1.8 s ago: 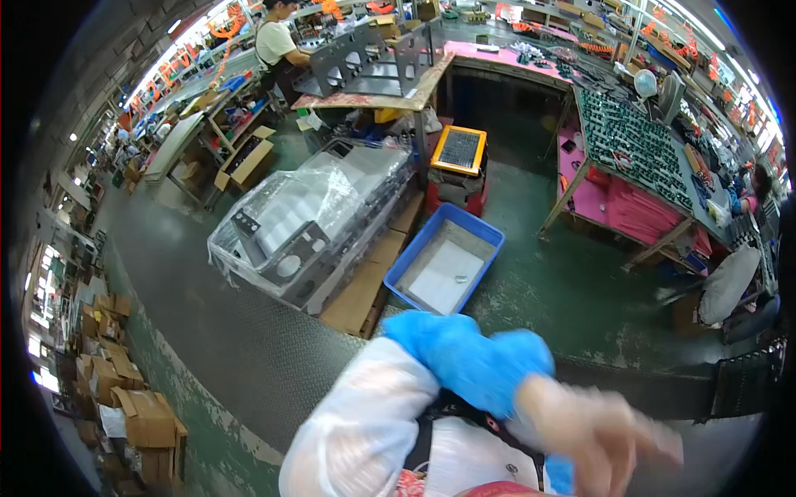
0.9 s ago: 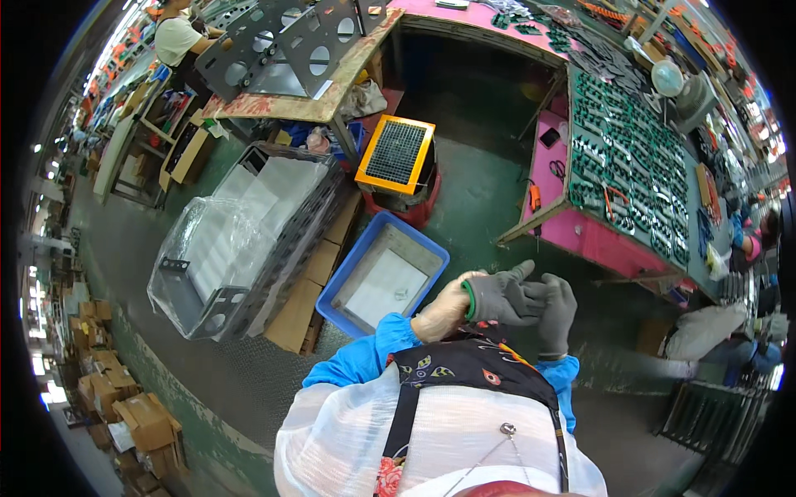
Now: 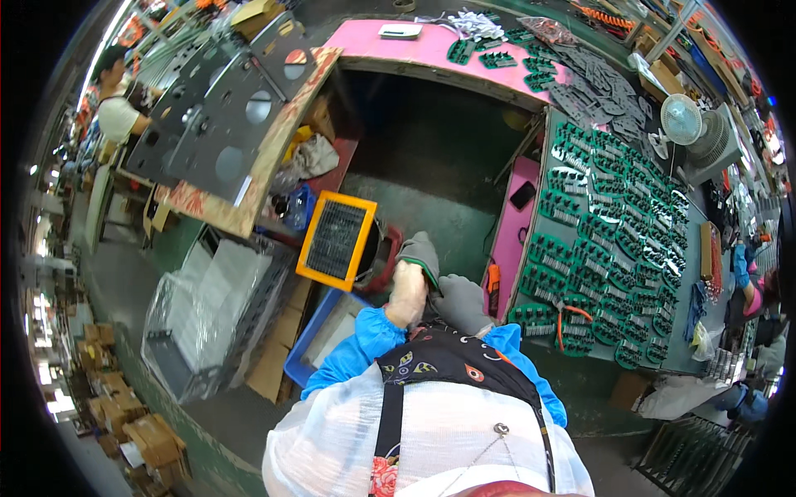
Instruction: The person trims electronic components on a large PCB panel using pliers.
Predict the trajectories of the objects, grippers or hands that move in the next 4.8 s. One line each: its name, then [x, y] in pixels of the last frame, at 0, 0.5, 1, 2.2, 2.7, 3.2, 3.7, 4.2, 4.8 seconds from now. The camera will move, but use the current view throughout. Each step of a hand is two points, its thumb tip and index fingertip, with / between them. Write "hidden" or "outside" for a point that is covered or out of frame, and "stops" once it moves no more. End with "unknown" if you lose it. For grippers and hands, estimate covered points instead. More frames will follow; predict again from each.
green circuit board with display: hidden hidden hidden [575, 145] [575, 145] [575, 145] [593, 131] [584, 108] [628, 111]
left hand: [411, 247]/[421, 248] [389, 129]/[410, 118] [420, 73]/[424, 71] [585, 151]/[589, 152] [591, 145]/[597, 144] [598, 137]/[602, 143] [578, 118]/[581, 122] [573, 101]/[572, 104] [595, 91]/[595, 97]
right hand: [433, 290]/[441, 286] [399, 187]/[405, 186] [418, 127]/[426, 134] [466, 176]/[458, 183] [480, 169]/[471, 178] [574, 141]/[571, 153] [597, 127]/[597, 130] [591, 108]/[589, 109] [623, 110]/[622, 99]

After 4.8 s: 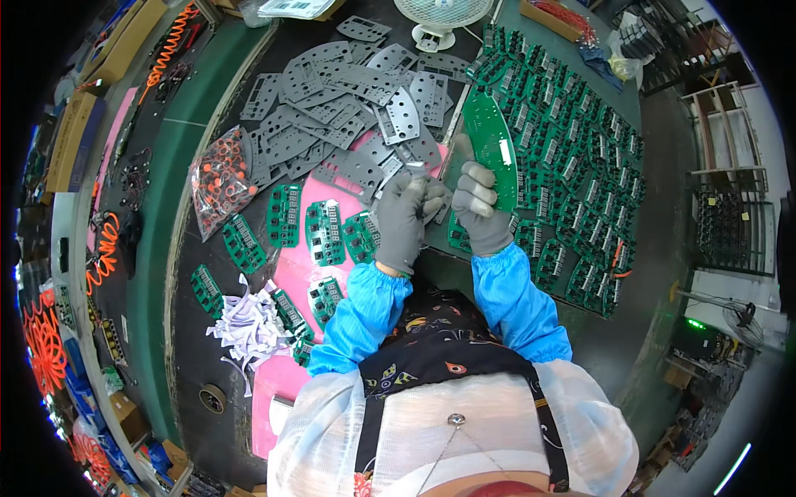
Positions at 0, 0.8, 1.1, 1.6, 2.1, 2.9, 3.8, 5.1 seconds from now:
green circuit board with display: [491, 149] [466, 157] [459, 150] [466, 155] stops
orange and black electric screwdriver: hidden hidden hidden hidden hidden [513, 266] [522, 241] [503, 360]
small silver metal part: hidden hidden hidden hidden hidden [576, 239] [576, 239] [555, 228]
left hand: [419, 180]/[424, 180] [371, 269]/[387, 251] [375, 255]/[393, 243] [489, 260]/[495, 271] [558, 302]/[541, 304] [519, 293]/[510, 298] [504, 322]/[495, 320] [542, 218]/[537, 205]
right hand: [496, 165]/[465, 148] [471, 160]/[475, 163] [458, 159]/[469, 155] [500, 308]/[506, 294] [512, 331]/[510, 329] [508, 263]/[508, 269] [529, 240]/[523, 243] [510, 359]/[505, 354]

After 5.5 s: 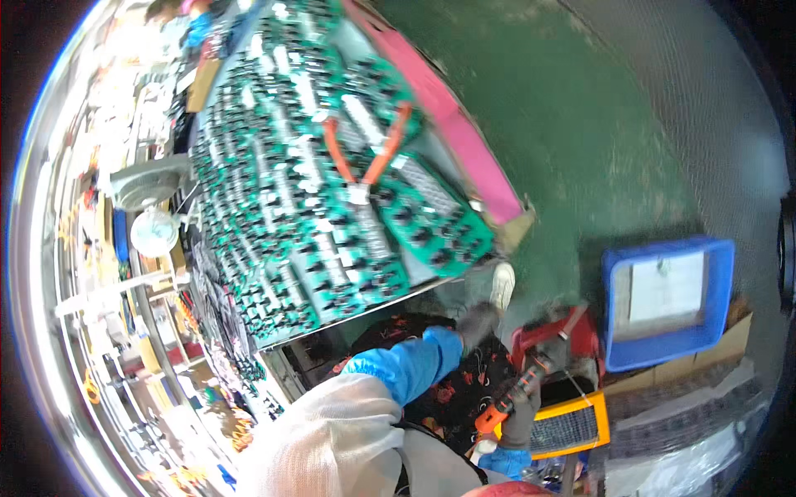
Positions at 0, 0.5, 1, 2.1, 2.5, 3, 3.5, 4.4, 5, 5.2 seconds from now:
orange-handled cutting pliers: [362, 164] [362, 164] [362, 164] [362, 164] [402, 146] [291, 187] [623, 378] outside outside outside
orange and black electric screwdriver: [512, 396] [418, 446] [472, 438] hidden hidden hidden hidden hidden hidden hidden
left hand: [490, 314]/[486, 316] [368, 435]/[412, 406] [317, 391]/[338, 374] [296, 405]/[331, 396] [303, 400]/[333, 388] [285, 380]/[311, 352] [650, 336]/[634, 259] outside [304, 7]/[329, 12] outside
right hand: [514, 389]/[520, 372] [413, 468]/[432, 427] [447, 426]/[458, 412] [398, 400]/[405, 386] [440, 142]/[443, 139] [329, 239]/[337, 206] [602, 393]/[620, 348] [566, 36]/outside outside outside

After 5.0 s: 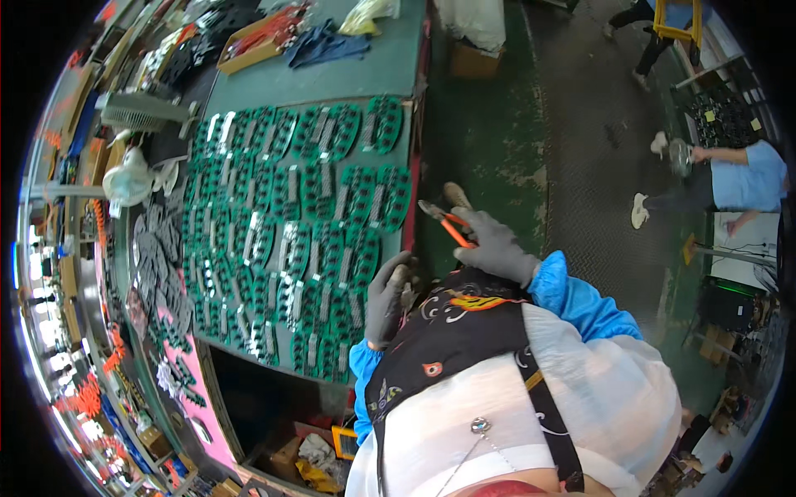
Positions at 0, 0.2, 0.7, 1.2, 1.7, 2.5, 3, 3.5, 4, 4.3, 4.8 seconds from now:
orange-handled cutting pliers: [448, 221] [441, 172] [432, 113] [391, 112] [393, 121] [395, 125] [392, 120] [394, 121] [394, 132] [386, 119] [386, 112]
left hand: [402, 267]/[408, 254] [404, 210]/[408, 203] [428, 185]/[422, 184] [405, 148]/[385, 157] [399, 149]/[387, 150] [399, 148]/[388, 149] [398, 146]/[387, 148] [399, 145]/[387, 146] [399, 148]/[390, 150] [357, 157]/[356, 154] [379, 184]/[368, 182]
right hand: [460, 254]/[459, 211] [462, 199]/[451, 160] [460, 122]/[433, 96] [417, 109]/[387, 99] [417, 120]/[387, 106] [416, 125]/[393, 113] [414, 121]/[387, 103] [416, 120]/[386, 106] [418, 127]/[383, 119] [412, 114]/[375, 108] [407, 102]/[371, 105]

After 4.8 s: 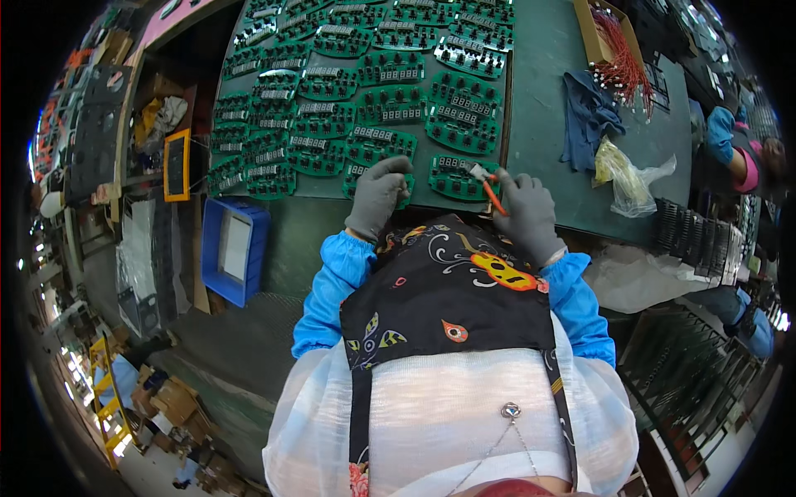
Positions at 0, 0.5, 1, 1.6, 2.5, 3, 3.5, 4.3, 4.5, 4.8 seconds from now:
orange-handled cutting pliers: [488, 185] [471, 161] [465, 157] [469, 167] [468, 162] [489, 170] [481, 161] [482, 168] [470, 146] [465, 146]
left hand: [401, 175]/[406, 160] [456, 188]/[438, 174] [458, 186]/[438, 181] [454, 188]/[435, 181] [453, 188]/[436, 182] [454, 187]/[437, 183] [454, 187]/[437, 181] [414, 175]/[418, 171] [450, 179]/[429, 168] [444, 184]/[430, 174]
right hand: [497, 211]/[496, 170] [493, 175]/[473, 141] [488, 164]/[462, 139] [492, 174]/[466, 152] [491, 165]/[467, 149] [511, 177]/[488, 152] [504, 164]/[479, 146] [502, 181]/[481, 150] [495, 150]/[467, 130] [486, 138]/[454, 133]

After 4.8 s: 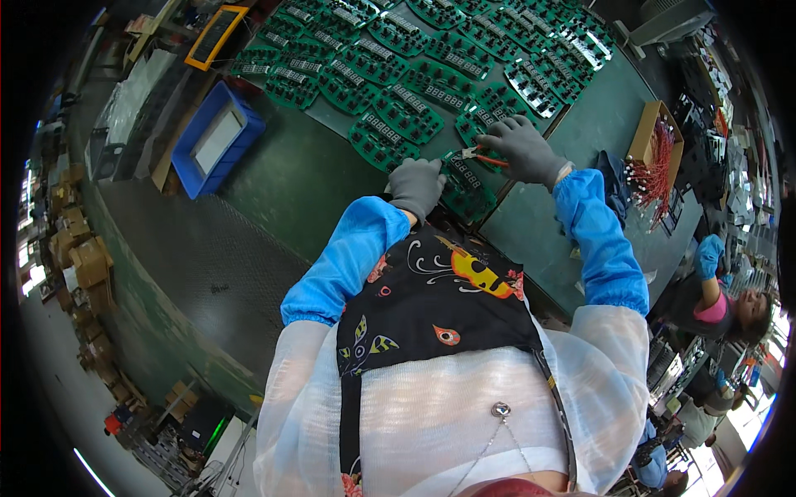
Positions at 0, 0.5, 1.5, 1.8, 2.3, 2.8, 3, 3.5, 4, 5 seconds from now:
orange-handled cutting pliers: [483, 157] [475, 146] [488, 156] [480, 153] [478, 146] [488, 185] [499, 161] [487, 197] [535, 168] [508, 162]
right hand: [505, 161]/[481, 140] [496, 137]/[464, 133] [509, 154]/[484, 142] [502, 150]/[474, 134] [501, 140]/[471, 132] [511, 174]/[487, 168] [523, 171]/[500, 154] [509, 215]/[500, 178] [534, 189]/[548, 163] [494, 174]/[519, 167]

